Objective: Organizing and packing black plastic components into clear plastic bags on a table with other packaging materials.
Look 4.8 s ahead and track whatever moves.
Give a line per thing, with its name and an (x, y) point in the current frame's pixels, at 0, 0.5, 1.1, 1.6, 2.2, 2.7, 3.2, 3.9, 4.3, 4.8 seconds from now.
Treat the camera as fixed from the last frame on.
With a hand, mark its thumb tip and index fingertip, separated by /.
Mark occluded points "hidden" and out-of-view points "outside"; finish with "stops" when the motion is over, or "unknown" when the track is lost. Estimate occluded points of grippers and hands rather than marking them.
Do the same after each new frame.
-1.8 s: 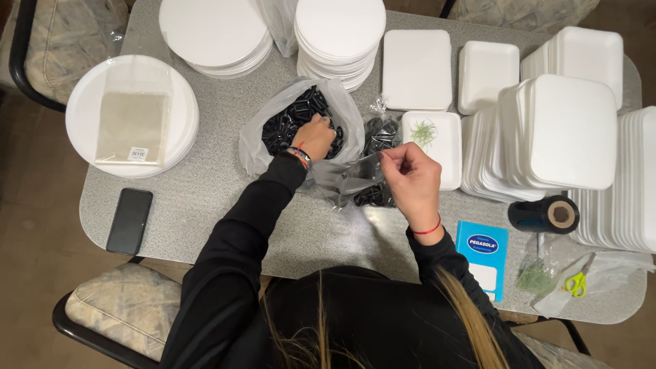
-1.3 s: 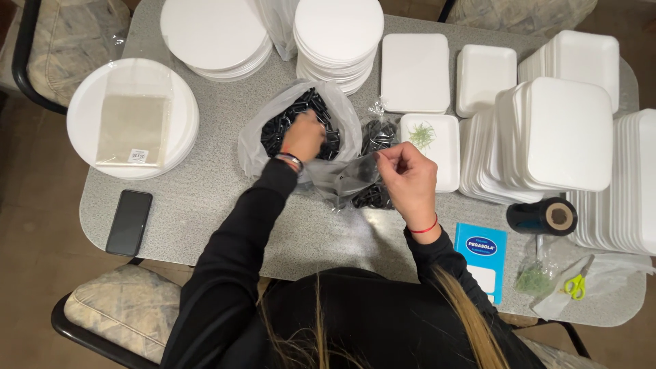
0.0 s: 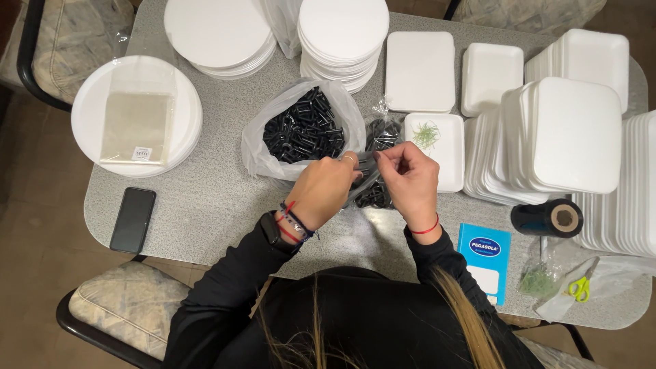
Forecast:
small clear plastic bag: (364, 178) (353, 181) (353, 179) (352, 187) (353, 180) stops
black plastic clip: hidden hidden hidden hidden hidden hidden (329, 115) (355, 162) hidden hidden
left hand: (359, 173)/(347, 172) (302, 115)/(315, 107) (332, 132)/(329, 127) (351, 180)/(353, 173) (344, 170)/(344, 153) (331, 141)/(320, 136) (323, 126)/(320, 122) (349, 164)/(350, 154) (331, 137)/(334, 127) (322, 138)/(322, 133)

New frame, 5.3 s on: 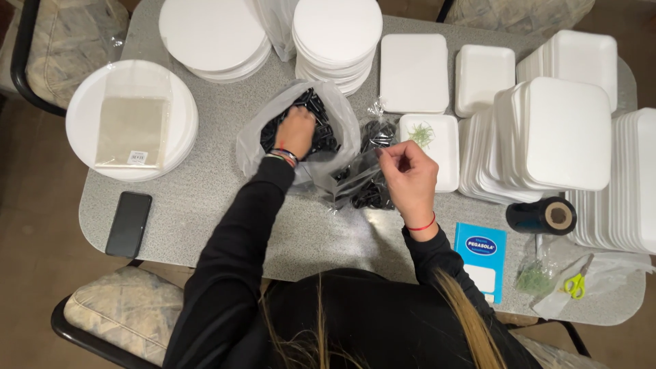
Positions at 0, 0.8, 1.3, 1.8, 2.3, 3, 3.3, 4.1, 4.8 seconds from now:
black plastic clip: hidden (304, 218) (304, 218) (304, 218) (307, 215) (351, 167) hidden hidden hidden
black plastic clip: hidden (289, 120) (349, 161) hidden hidden hidden hidden hidden hidden
left hand: (308, 126)/(309, 124) (297, 119)/(295, 115) (343, 164)/(342, 156) (325, 180)/(320, 173) (311, 237)/(312, 225) (349, 165)/(344, 178) (370, 177)/(344, 174) (290, 128)/(299, 121) (299, 143)/(301, 144)

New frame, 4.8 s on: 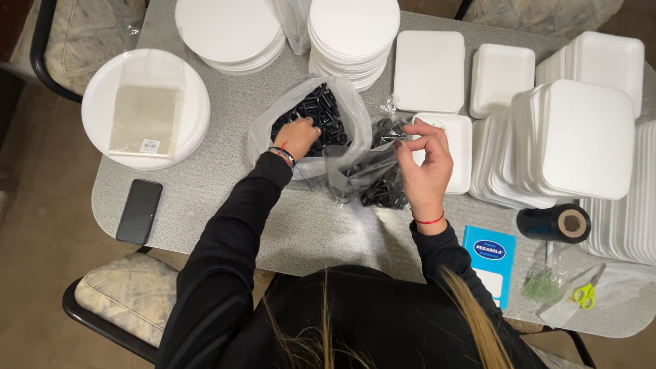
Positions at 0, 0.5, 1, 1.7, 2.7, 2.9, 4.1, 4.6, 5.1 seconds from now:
left hand: (311, 136)/(312, 136) (356, 153)/(361, 147) (355, 142)/(356, 136) (328, 120)/(328, 111) (299, 121)/(299, 121) (302, 118)/(301, 114) (311, 112)/(314, 103) (312, 132)/(311, 130) (303, 125)/(308, 118)

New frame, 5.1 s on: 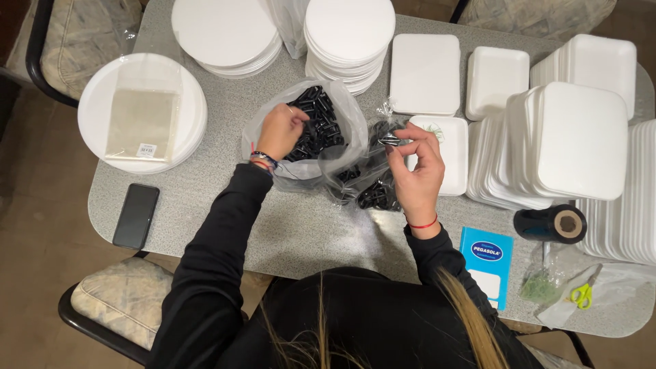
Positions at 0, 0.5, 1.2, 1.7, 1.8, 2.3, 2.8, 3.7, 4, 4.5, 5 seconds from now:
black plastic clip: hidden hidden hidden hidden hidden hidden (313, 111) (366, 147) hidden hidden hidden
left hand: (299, 126)/(305, 120) (343, 158)/(347, 152) (337, 136)/(341, 128) (331, 139)/(329, 131) (337, 145)/(334, 132) (326, 145)/(325, 138) (307, 115)/(314, 106) (355, 148)/(363, 141) (345, 153)/(361, 140) (310, 130)/(315, 120) (314, 165)/(314, 155)

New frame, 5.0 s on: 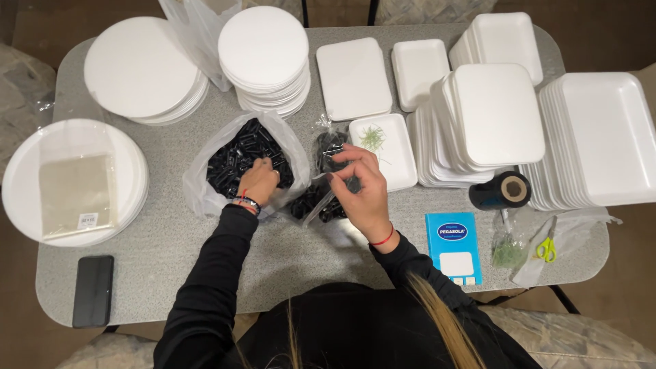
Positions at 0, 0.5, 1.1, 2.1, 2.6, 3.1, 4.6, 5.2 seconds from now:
black plastic clip: hidden hidden (256, 164) (312, 180) hidden hidden hidden hidden
left hand: (276, 193)/(274, 183) (273, 185)/(266, 178) (262, 167)/(258, 154) (294, 205)/(309, 189) (255, 151)/(268, 144) (275, 166)/(277, 160) (293, 193)/(295, 187) (285, 192)/(296, 171)

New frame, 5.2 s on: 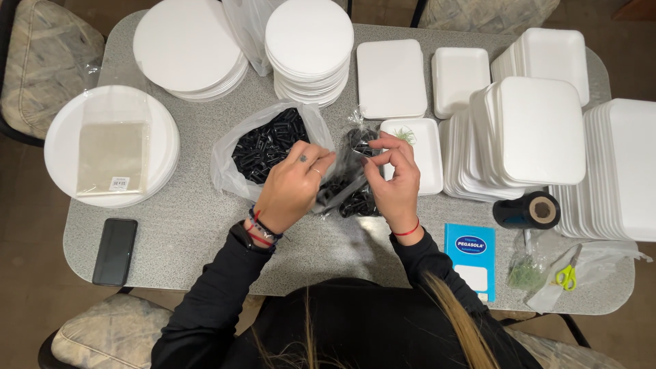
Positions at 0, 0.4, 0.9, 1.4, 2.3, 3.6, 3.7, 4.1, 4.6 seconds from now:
black plastic clip: hidden hidden hidden hidden hidden hidden hidden (289, 125) (332, 169)
left hand: (318, 172)/(332, 153) (288, 149)/(296, 142) (299, 169)/(298, 162) (294, 163)/(291, 159) (320, 179)/(321, 176) (307, 170)/(307, 162) (305, 167)/(306, 161) (285, 131)/(278, 121) (323, 165)/(317, 152)

